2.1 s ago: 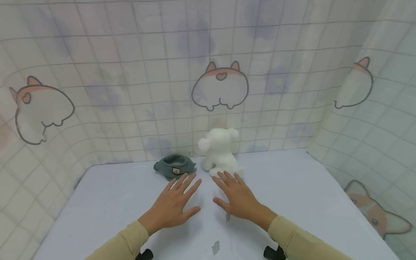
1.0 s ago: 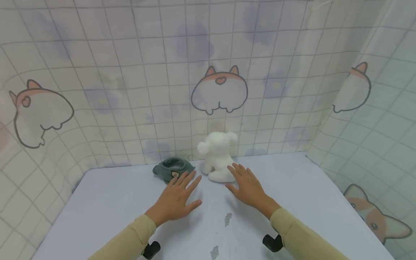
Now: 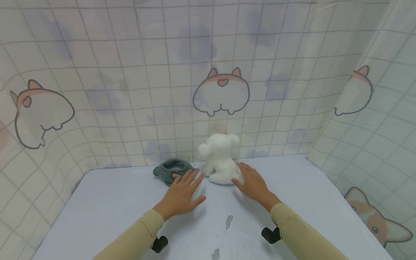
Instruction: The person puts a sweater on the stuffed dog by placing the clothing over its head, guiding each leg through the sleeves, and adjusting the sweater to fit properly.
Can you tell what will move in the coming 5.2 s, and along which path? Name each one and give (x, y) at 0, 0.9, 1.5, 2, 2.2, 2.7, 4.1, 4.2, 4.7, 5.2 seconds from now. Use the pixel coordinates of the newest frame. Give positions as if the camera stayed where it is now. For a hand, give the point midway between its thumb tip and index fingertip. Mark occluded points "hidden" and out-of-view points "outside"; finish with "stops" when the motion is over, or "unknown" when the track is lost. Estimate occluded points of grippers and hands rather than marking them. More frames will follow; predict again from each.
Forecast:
white stuffed dog: (220, 159) (220, 159) (220, 159) (220, 159) (220, 159) (219, 158) (219, 165) (218, 165) (218, 168) (215, 163)
left hand: (204, 183) (207, 178) (208, 173) (209, 172) (210, 172) (210, 170) (205, 164) (206, 164) (210, 168) (205, 168)
right hand: (234, 170) (230, 168) (226, 165) (225, 164) (225, 164) (225, 164) (228, 167) (226, 167) (225, 169) (225, 164)

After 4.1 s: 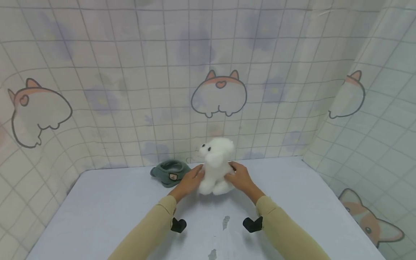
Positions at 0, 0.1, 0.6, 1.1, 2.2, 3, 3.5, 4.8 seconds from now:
white stuffed dog: (216, 166) (215, 166) (215, 169) (213, 164) (217, 167) (215, 174) stops
left hand: (203, 165) (203, 165) (208, 169) (203, 169) (209, 175) (207, 181) (206, 183) (190, 188)
right hand: (225, 168) (224, 168) (222, 170) (223, 165) (225, 169) (224, 175) (226, 178) (215, 197)

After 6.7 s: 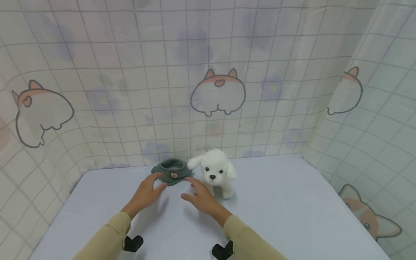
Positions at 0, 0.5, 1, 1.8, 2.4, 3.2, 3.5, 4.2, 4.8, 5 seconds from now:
small green sweater: (172, 171) (172, 171) (172, 171) (171, 171) (171, 177) (168, 189) (167, 190) (169, 194) (175, 197) (177, 198)
left hand: (166, 177) (161, 173) (158, 168) (162, 164) (164, 165) (163, 179) (163, 179) (163, 184) (169, 187) (170, 188)
right hand: (184, 183) (183, 176) (183, 170) (182, 166) (183, 166) (177, 174) (176, 176) (179, 191) (188, 195) (190, 196)

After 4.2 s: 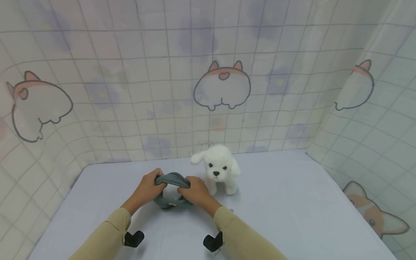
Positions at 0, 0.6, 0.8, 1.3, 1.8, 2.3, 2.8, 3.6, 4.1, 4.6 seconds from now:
small green sweater: (172, 191) (178, 193) (180, 195) (190, 195) (201, 192) (211, 185) (214, 177) (216, 173) (219, 171) (219, 168)
left hand: (165, 180) (171, 184) (173, 184) (184, 185) (194, 184) (200, 180) (203, 171) (207, 162) (210, 160) (210, 164)
right hand: (182, 187) (191, 192) (193, 192) (203, 193) (216, 188) (225, 185) (228, 175) (226, 163) stops

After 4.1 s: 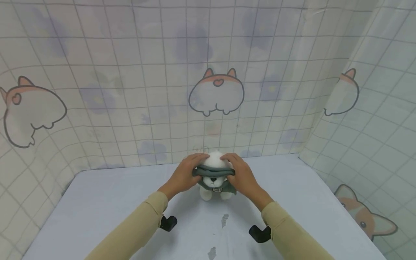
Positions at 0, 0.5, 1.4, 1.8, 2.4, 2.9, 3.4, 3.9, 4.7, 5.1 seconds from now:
white stuffed dog: (214, 176) (214, 176) (214, 176) (214, 176) (214, 176) (214, 176) (214, 176) (214, 176) (203, 174) (210, 174)
small green sweater: (214, 176) (213, 172) (211, 170) (211, 169) (209, 166) (222, 186) (211, 192) (210, 189) (205, 187) (204, 183)
left hand: (205, 164) (205, 168) (202, 170) (203, 170) (201, 168) (200, 170) (199, 171) (197, 171) (198, 180) (198, 180)
right hand: (224, 165) (222, 165) (219, 166) (218, 166) (217, 165) (216, 166) (222, 172) (224, 164) (202, 163) (213, 160)

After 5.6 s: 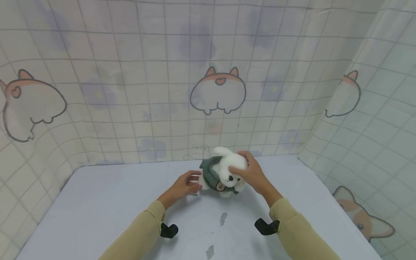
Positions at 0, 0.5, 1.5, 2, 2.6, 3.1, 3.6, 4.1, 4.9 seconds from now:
white stuffed dog: (223, 172) (228, 175) (219, 187) (216, 191) stops
small green sweater: (212, 176) (219, 177) (214, 187) (212, 187) (208, 187) (207, 186) (206, 185) (206, 187) (206, 190)
left hand: (202, 178) (207, 173) (204, 169) (201, 168) (211, 167) (208, 170) (206, 165) (210, 165) (210, 169)
right hand: (232, 160) (240, 164) (231, 172) (222, 170) (215, 169) (213, 169) (212, 167) (217, 169) (219, 176)

